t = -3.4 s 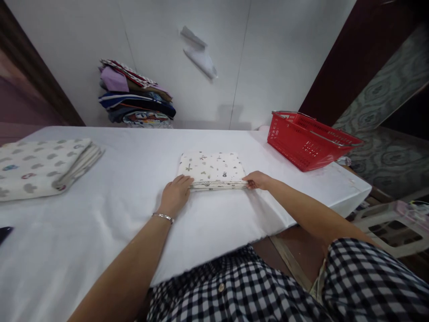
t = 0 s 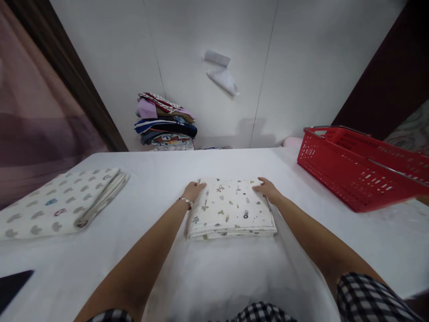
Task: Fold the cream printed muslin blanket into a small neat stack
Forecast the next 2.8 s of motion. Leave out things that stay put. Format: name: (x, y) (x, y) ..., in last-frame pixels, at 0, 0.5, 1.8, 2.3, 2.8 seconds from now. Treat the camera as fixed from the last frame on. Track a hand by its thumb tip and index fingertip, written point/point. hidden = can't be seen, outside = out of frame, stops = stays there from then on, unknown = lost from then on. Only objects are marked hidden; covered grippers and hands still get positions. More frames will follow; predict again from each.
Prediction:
cream printed muslin blanket: (231, 206) (223, 195) stops
left hand: (205, 184)/(200, 188) (197, 179)/(191, 177) (193, 223)/(193, 218) (192, 218)/(195, 218) (195, 219)/(198, 215)
right hand: (253, 188)/(257, 179) (244, 175)/(246, 168) (216, 215)/(212, 214) (217, 211)/(213, 214) (217, 211)/(214, 215)

